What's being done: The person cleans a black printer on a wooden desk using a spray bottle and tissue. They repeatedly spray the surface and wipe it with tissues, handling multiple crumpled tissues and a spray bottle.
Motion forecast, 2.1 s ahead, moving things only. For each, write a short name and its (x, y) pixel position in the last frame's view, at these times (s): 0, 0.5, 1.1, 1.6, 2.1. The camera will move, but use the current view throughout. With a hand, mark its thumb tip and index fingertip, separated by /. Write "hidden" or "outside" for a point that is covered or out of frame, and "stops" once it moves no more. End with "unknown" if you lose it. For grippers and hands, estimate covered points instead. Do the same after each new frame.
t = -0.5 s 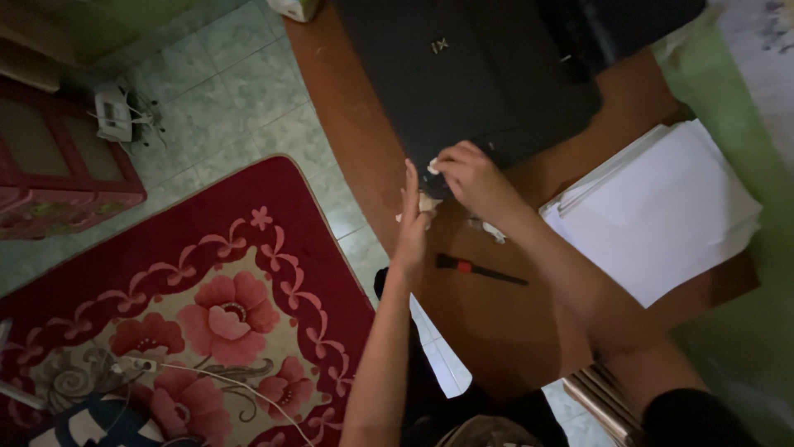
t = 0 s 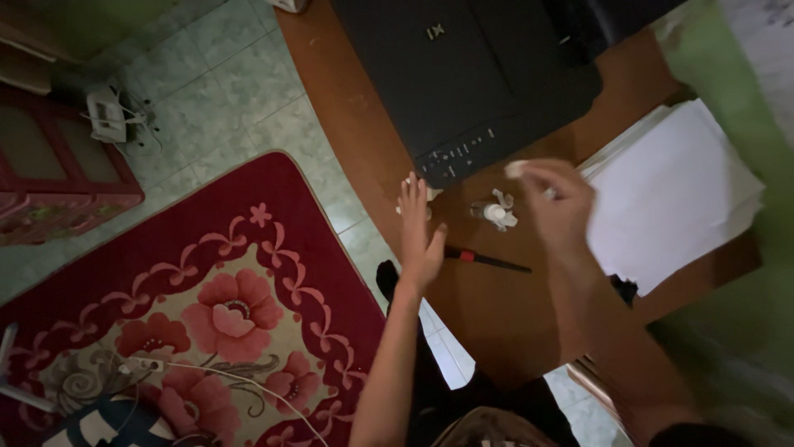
small crumpled white tissue: (514, 169) (512, 232) (494, 232) stops
black brush with red band: (484, 260) (484, 260) (472, 274) (469, 333) (380, 289)
left hand: (442, 226)/(420, 177) (453, 269)/(448, 236) (444, 302)/(445, 271) (465, 338)/(455, 307) (369, 275)/(363, 265)
right hand: (519, 179)/(520, 172) (521, 247)/(520, 239) (495, 284)/(493, 274) (487, 327)/(485, 315) (384, 289)/(383, 278)

